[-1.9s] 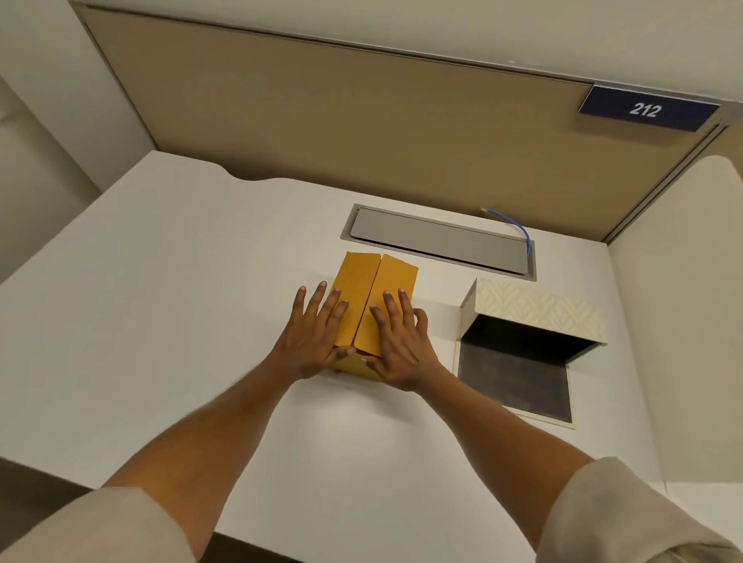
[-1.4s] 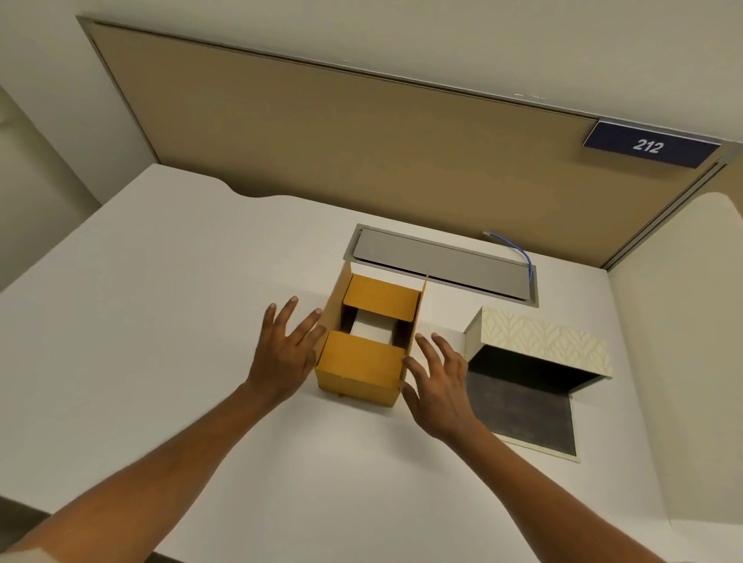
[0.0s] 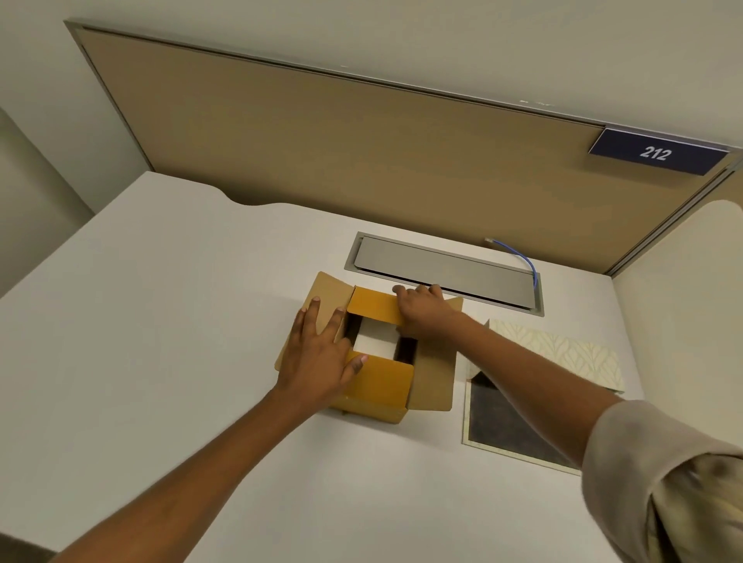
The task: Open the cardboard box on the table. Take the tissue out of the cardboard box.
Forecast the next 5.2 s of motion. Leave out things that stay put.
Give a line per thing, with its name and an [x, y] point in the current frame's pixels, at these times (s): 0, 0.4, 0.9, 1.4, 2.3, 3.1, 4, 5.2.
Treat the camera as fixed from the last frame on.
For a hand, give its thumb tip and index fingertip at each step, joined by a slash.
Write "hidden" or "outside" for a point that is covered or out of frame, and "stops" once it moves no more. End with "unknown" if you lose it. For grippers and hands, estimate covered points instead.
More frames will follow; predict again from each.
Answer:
stack of white tissues: [376, 340] [376, 340] [376, 340] [376, 340] [372, 357] [377, 358] [380, 358] [443, 327]
left hand: [366, 352]/[344, 352] [345, 416]/[315, 427] [349, 424]/[320, 411] [363, 375]/[359, 365] [379, 385]/[349, 353] [388, 373]/[355, 346] [389, 367]/[371, 345] [393, 333]/[404, 292]
right hand: [396, 328]/[397, 289] [420, 274]/[431, 256] [418, 270]/[420, 244] [394, 340]/[359, 312] [394, 340]/[361, 324] [395, 333]/[379, 325] [387, 336]/[364, 327] [462, 293]/[453, 249]

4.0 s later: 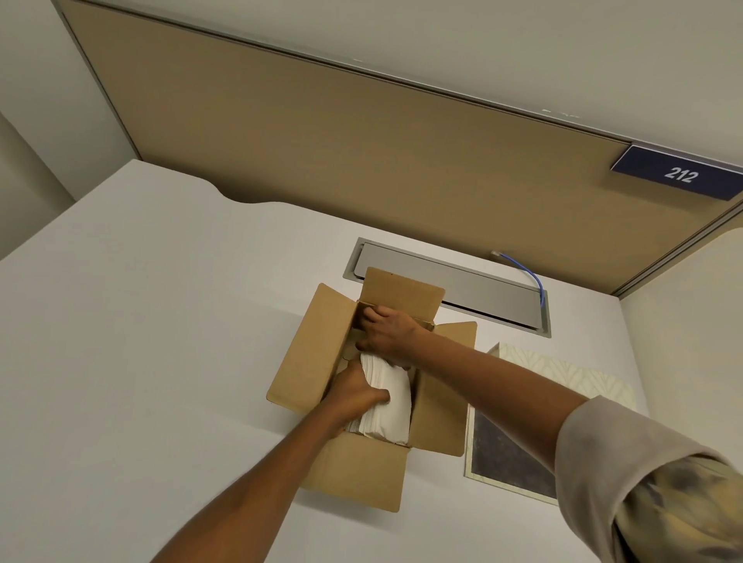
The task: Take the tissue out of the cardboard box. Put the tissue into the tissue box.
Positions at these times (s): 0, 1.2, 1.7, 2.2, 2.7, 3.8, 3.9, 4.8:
stack of white tissues: [384, 390] [482, 393] [681, 469] [627, 494] [593, 474] [584, 467] stops
left hand: [390, 393]/[371, 366] [408, 373]/[418, 320] [552, 480]/[563, 366] [533, 497]/[555, 428] [515, 477]/[542, 413] [505, 475]/[538, 413] [507, 475]/[541, 415] [510, 478]/[544, 418]
right hand: [388, 355]/[363, 344] [486, 328]/[478, 276] [640, 401]/[630, 374] [614, 466]/[607, 446] [557, 485]/[582, 435] [581, 499]/[563, 428] [581, 501]/[565, 430] [585, 505]/[570, 432]

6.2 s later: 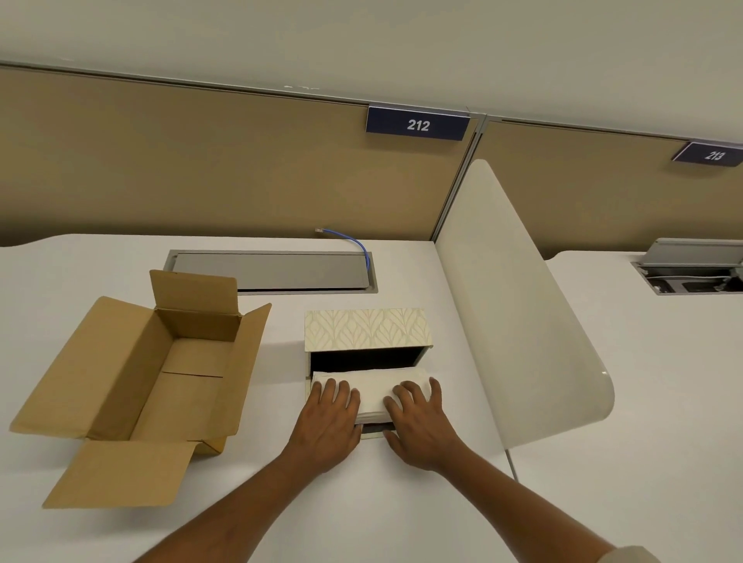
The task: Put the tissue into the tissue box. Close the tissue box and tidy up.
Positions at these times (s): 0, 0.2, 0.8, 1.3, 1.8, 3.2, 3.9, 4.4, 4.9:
cream patterned tissue box: [367, 348] [367, 348] [367, 348] [367, 348] [369, 346] [372, 381] [373, 391] stops
left hand: [354, 438]/[343, 406] [343, 431]/[339, 400] [319, 436]/[328, 405] [316, 434]/[329, 397] [359, 383]/[347, 336] [327, 445]/[341, 383] [350, 484]/[344, 416] [316, 473]/[341, 420] [299, 466]/[323, 402]
right hand: [388, 435]/[394, 409] [389, 418]/[397, 399] [393, 391]/[422, 366] [391, 403]/[407, 365] [373, 430]/[387, 416] [379, 447]/[392, 378] [370, 450]/[385, 403] [377, 465]/[385, 406] [372, 436]/[370, 397]

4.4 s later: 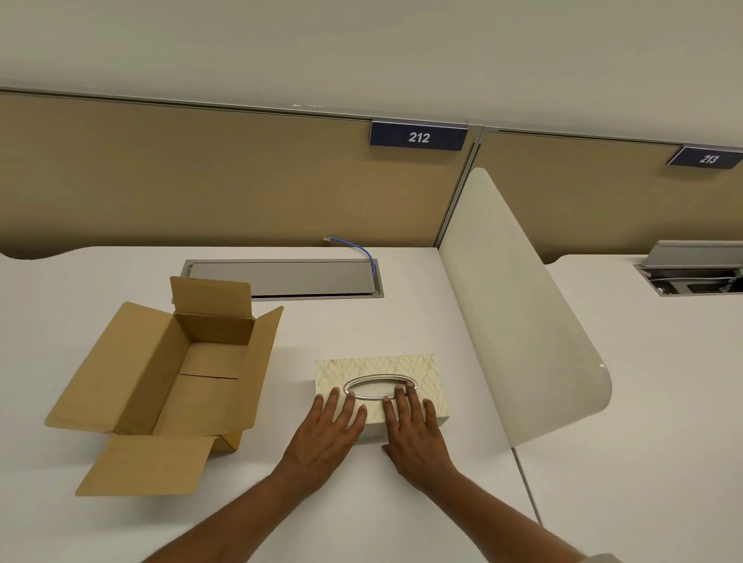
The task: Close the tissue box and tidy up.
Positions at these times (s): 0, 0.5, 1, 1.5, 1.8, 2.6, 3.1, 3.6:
left hand: [327, 470]/[350, 418] [310, 463]/[333, 401] [329, 433]/[349, 371] [335, 427]/[350, 357] [337, 425]/[350, 357] [353, 458]/[340, 390] [356, 433]/[340, 390] [354, 416]/[337, 383]
right hand: [385, 461]/[393, 405] [381, 433]/[378, 395] [354, 456]/[358, 427] [328, 490]/[331, 451] [318, 482]/[324, 434] [364, 430]/[388, 388] [365, 435]/[388, 397] [369, 445]/[390, 393]

